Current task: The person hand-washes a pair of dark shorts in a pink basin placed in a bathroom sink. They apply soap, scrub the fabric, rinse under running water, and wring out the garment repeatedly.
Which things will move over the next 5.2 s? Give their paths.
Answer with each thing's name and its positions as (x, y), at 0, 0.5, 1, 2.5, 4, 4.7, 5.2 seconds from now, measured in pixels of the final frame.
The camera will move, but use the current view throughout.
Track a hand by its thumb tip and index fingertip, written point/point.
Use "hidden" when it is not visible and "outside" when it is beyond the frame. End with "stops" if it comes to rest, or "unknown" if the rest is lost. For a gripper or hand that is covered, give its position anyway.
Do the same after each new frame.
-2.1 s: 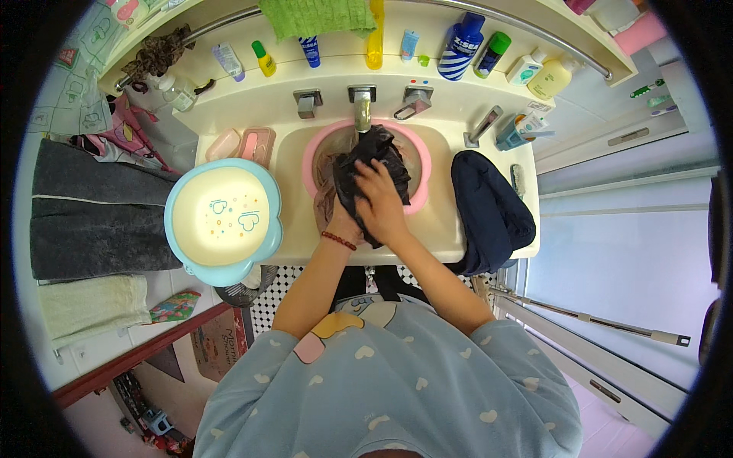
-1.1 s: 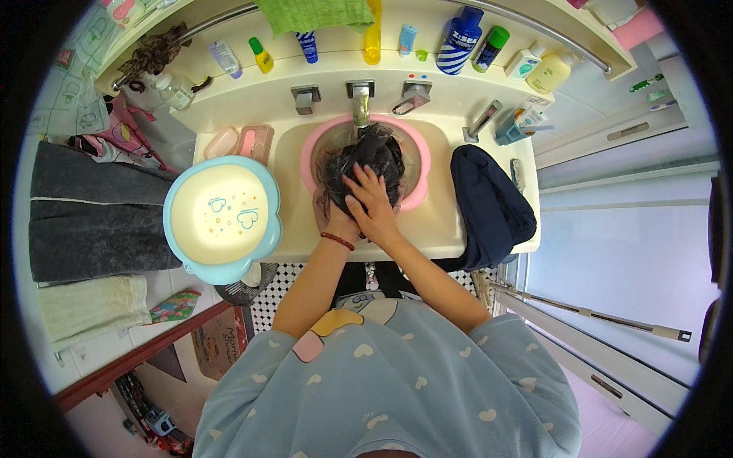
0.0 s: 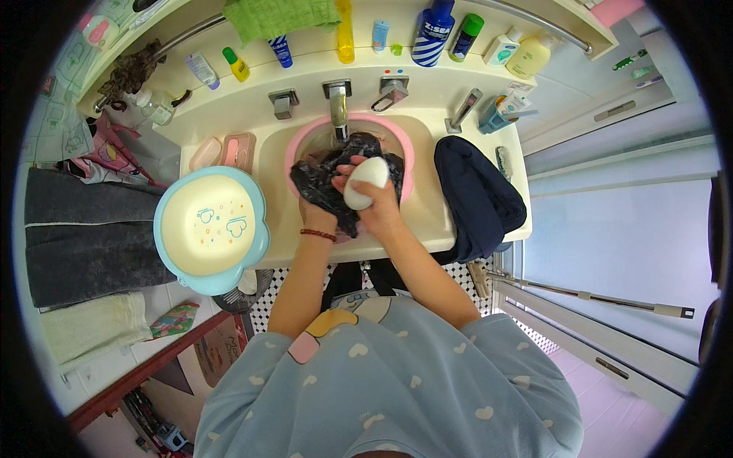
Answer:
dark wet shorts: (341, 181) (342, 188) (322, 206) (350, 161) (373, 174) (364, 173) (359, 207)
white oval soap bar: (366, 182) (402, 183) (279, 153) (229, 154) stops
left hand: (303, 170)/(321, 157) (305, 185)/(316, 179) (289, 196)/(304, 187) (289, 138)/(301, 135) (349, 167)/(345, 155) (339, 156)/(361, 147) (354, 158)/(365, 163)
right hand: (355, 185)/(355, 159) (398, 177)/(392, 178) (276, 149)/(279, 158) (387, 105)/(389, 100) (396, 112)/(386, 117) (320, 188)/(329, 172) (352, 157)/(355, 157)

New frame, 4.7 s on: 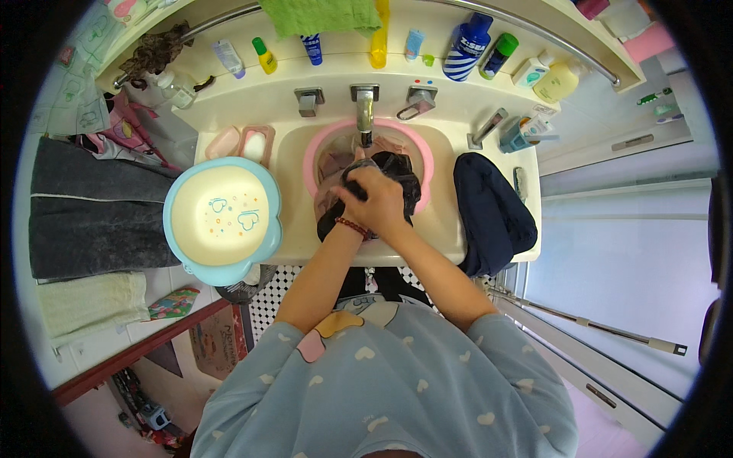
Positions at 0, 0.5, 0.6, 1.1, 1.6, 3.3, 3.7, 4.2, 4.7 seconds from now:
dark wet shorts: (387, 181) (376, 213) (391, 188) (382, 205) (389, 188) (379, 179) (383, 181) (366, 206) (390, 187)
left hand: (364, 161)/(387, 155) (377, 164)/(386, 170) (362, 161)/(379, 165) (381, 165)/(392, 171) (365, 163)/(381, 166) (344, 163)/(350, 157) (361, 148)/(362, 152) (367, 194)/(367, 170) (360, 164)/(372, 166)
right hand: (342, 191)/(353, 176) (375, 163)/(379, 163) (358, 178)/(360, 177) (386, 157)/(388, 160) (350, 183)/(354, 181) (350, 225)/(351, 218) (339, 222)/(342, 211) (387, 197)/(386, 175) (344, 194)/(356, 176)

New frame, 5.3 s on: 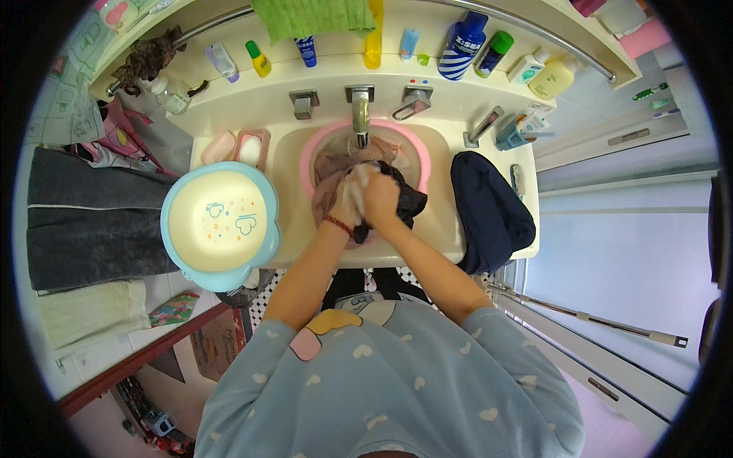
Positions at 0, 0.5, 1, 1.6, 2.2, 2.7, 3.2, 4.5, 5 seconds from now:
dark wet shorts: (399, 199) (368, 198) (387, 190) (381, 201) (374, 189) (390, 188) (379, 199) (359, 186) (389, 189)
left hand: (364, 167)/(375, 168) (370, 190)/(373, 171) (341, 172)/(358, 168) (385, 184)/(390, 174) (365, 184)/(373, 168) (355, 170)/(371, 167) (355, 165)/(367, 163) (308, 163)/(328, 156) (345, 175)/(361, 176)
right hand: (357, 172)/(366, 175) (373, 188)/(372, 161) (357, 194)/(359, 170) (368, 167)/(378, 174) (375, 193)/(379, 172) (338, 201)/(350, 182) (375, 165)/(381, 160) (364, 189)/(377, 165) (345, 200)/(352, 193)

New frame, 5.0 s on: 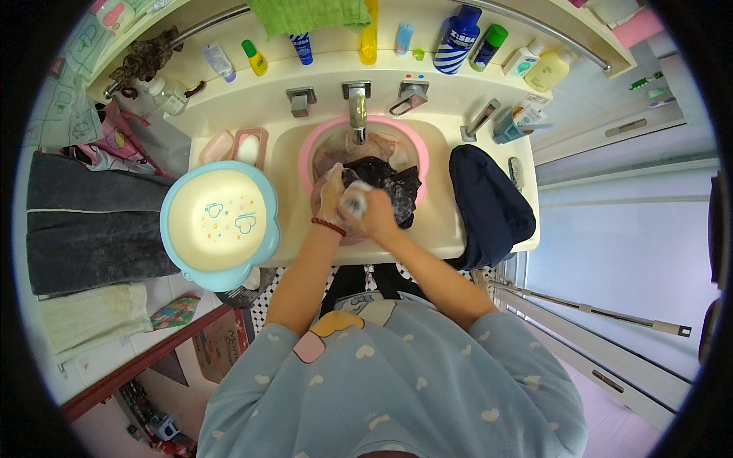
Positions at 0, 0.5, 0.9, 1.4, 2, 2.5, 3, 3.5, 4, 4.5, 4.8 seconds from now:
dark wet shorts: (387, 183) (380, 190) (363, 182) (390, 183) (376, 191) (373, 187) (387, 179) (367, 178) (384, 174) (378, 193) (358, 182)
left hand: (343, 171)/(358, 172) (344, 164)/(359, 170) (323, 164)/(332, 160) (356, 168)/(363, 169) (360, 172)/(373, 171) (375, 186)/(378, 171) (357, 170)/(369, 171) (325, 158)/(345, 147) (356, 179)/(374, 178) (361, 178)/(378, 175) (300, 159)/(328, 147)
right hand: (344, 196)/(351, 189) (352, 179)/(364, 180) (364, 185)/(370, 162) (353, 189)/(358, 183) (367, 174)/(375, 171) (365, 178)/(377, 174) (356, 191)/(366, 188) (385, 170)/(378, 167) (365, 175)/(370, 173) (375, 168)/(385, 172) (398, 174)/(393, 175)

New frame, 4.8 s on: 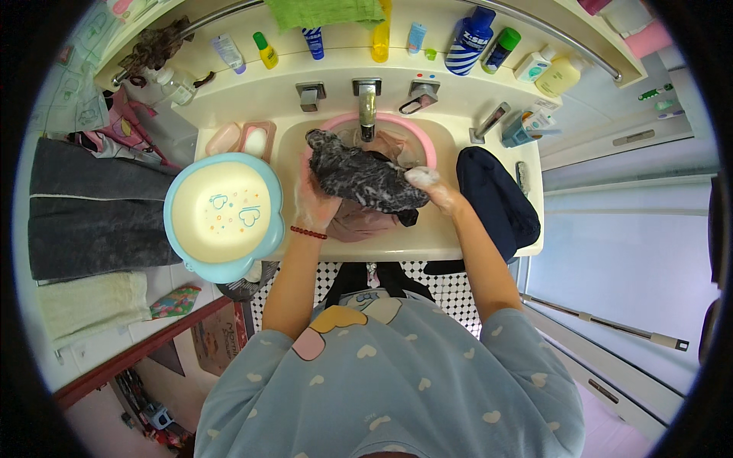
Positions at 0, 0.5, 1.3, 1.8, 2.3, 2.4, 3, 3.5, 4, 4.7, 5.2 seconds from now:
dark wet shorts: (364, 179) (377, 180) (382, 175) (370, 186) (367, 179) (366, 173) (367, 173) (359, 175) (366, 176) (373, 184) (380, 173)
left hand: (308, 153)/(337, 143) (386, 172)/(396, 173) (371, 185)/(380, 178) (352, 166)/(360, 161) (382, 183)/(390, 180) (377, 181)/(381, 178) (362, 164)/(376, 164) (350, 167)/(361, 159) (370, 186)/(369, 169) (358, 160)/(375, 156) (355, 185)/(367, 171)
right hand: (405, 173)/(400, 173) (381, 164)/(388, 166) (353, 199)/(363, 192) (397, 186)/(399, 171) (379, 160)/(382, 166) (365, 192)/(371, 191) (366, 190)/(370, 187) (369, 190)/(384, 163) (352, 199)/(356, 191) (382, 156)/(384, 159) (425, 112)/(397, 116)

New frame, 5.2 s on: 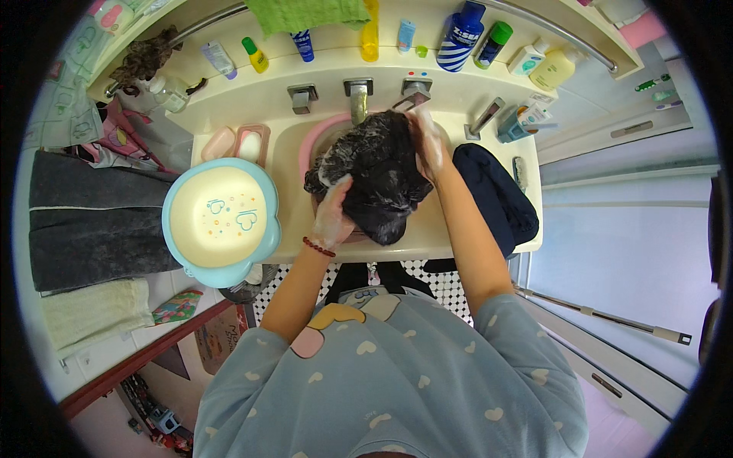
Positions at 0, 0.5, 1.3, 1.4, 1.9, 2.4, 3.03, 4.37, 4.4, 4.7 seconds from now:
dark wet shorts: (374, 174) (378, 189) (362, 184) (356, 176) (365, 191) (348, 186) (338, 189) (347, 187) (349, 183) (333, 166)
left hand: (350, 186)/(362, 172) (348, 175)/(361, 170) (346, 163)/(360, 153) (337, 164)/(353, 155) (332, 182)/(354, 172) (347, 172)/(362, 168) (273, 174)/(303, 152) (302, 170)/(326, 154) (313, 172)/(333, 158) (323, 157)/(336, 152)
right hand: (419, 110)/(391, 116) (412, 173)/(408, 163) (380, 179)/(377, 152) (373, 205)/(362, 180) (383, 170)/(393, 161) (360, 162)/(365, 166) (367, 192)/(368, 175) (370, 183)/(367, 177) (369, 180)/(365, 170) (359, 190)/(360, 172)

